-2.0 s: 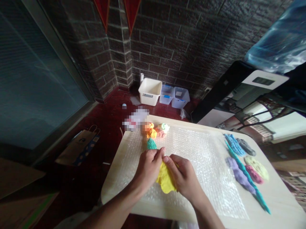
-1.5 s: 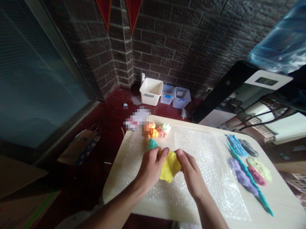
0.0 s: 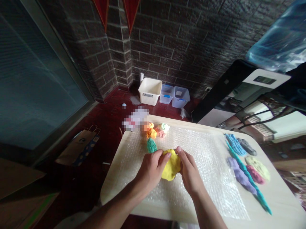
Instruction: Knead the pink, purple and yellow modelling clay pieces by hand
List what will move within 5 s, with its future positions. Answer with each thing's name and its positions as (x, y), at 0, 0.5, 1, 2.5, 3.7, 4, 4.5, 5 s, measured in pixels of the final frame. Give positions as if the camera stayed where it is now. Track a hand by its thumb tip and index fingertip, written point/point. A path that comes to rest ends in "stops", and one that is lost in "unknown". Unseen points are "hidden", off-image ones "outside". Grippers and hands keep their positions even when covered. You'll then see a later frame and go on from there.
yellow modelling clay: (172, 165) (175, 158) (176, 157) (171, 160) (176, 156) (171, 153) (175, 157) (174, 172)
left hand: (171, 154)/(164, 166) (182, 167)/(174, 160) (177, 173)/(176, 161) (163, 144)/(173, 151) (175, 153)/(175, 151) (169, 149)/(167, 149) (176, 159)/(169, 157) (180, 162)/(179, 162)
right hand: (175, 148)/(173, 159) (185, 146)/(183, 158) (189, 145)/(184, 154) (176, 153)/(178, 152) (182, 157)/(180, 152) (178, 156)/(177, 151) (166, 167)/(176, 137) (159, 178)/(168, 147)

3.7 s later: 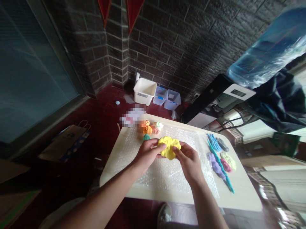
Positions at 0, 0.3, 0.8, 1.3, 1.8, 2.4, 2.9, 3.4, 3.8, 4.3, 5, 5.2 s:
yellow modelling clay: (169, 147) (165, 145) (169, 148) (168, 158) (158, 153) (137, 173) (137, 184) outside outside outside outside outside
left hand: (169, 144)/(169, 144) (164, 142)/(162, 142) (169, 150)/(164, 148) (173, 150)/(172, 151) (161, 139)/(163, 138) (142, 158)/(149, 166) (142, 165)/(142, 183) (154, 199)/(156, 225) outside outside outside outside
right hand: (174, 148)/(173, 144) (171, 147)/(170, 143) (161, 156)/(171, 132) (156, 163)/(163, 140) (152, 170)/(163, 141) (137, 182)/(137, 164) (162, 209)/(160, 185) outside/(179, 215) outside outside outside outside

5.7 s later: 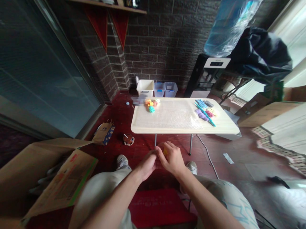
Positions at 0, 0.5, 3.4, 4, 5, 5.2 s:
yellow modelling clay: (165, 153) (175, 138) (154, 155) hidden (180, 145) (181, 145)
left hand: (163, 151)/(163, 154) (158, 142)/(162, 147) (154, 140)/(155, 149) (157, 143)/(168, 146) (167, 154)/(171, 161) (168, 154)/(171, 161)
right hand: (156, 148)/(157, 151) (165, 134)/(169, 143) (161, 155)/(158, 141) (159, 160)/(154, 148) (172, 142)/(173, 139) (175, 139)/(175, 141)

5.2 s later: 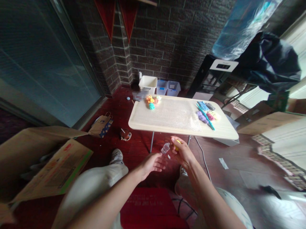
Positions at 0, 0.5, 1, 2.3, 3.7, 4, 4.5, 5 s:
yellow modelling clay: (177, 145) (162, 149) (148, 153) (161, 151) (147, 150) (148, 147) (151, 149) (155, 152)
left hand: (163, 153)/(166, 160) (159, 141)/(166, 149) (151, 136)/(148, 149) (161, 146)/(161, 147) (144, 132)/(156, 136) (147, 133)/(157, 135) (150, 138)/(164, 138) (149, 140)/(165, 137)
right hand: (172, 138)/(172, 140) (160, 146)/(158, 147) (172, 141)/(168, 138) (156, 154)/(155, 143) (147, 155)/(142, 146) (149, 152)/(147, 144) (149, 152)/(147, 138) (149, 155)/(146, 137)

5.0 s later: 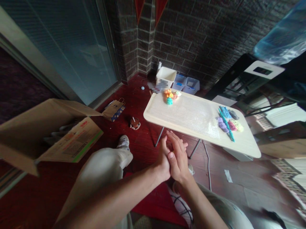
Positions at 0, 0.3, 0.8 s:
left hand: (166, 137)/(183, 137) (169, 133)/(186, 138) (173, 139)/(185, 137)
right hand: (169, 154)/(167, 134) (193, 150)/(178, 130) (169, 156)/(166, 134)

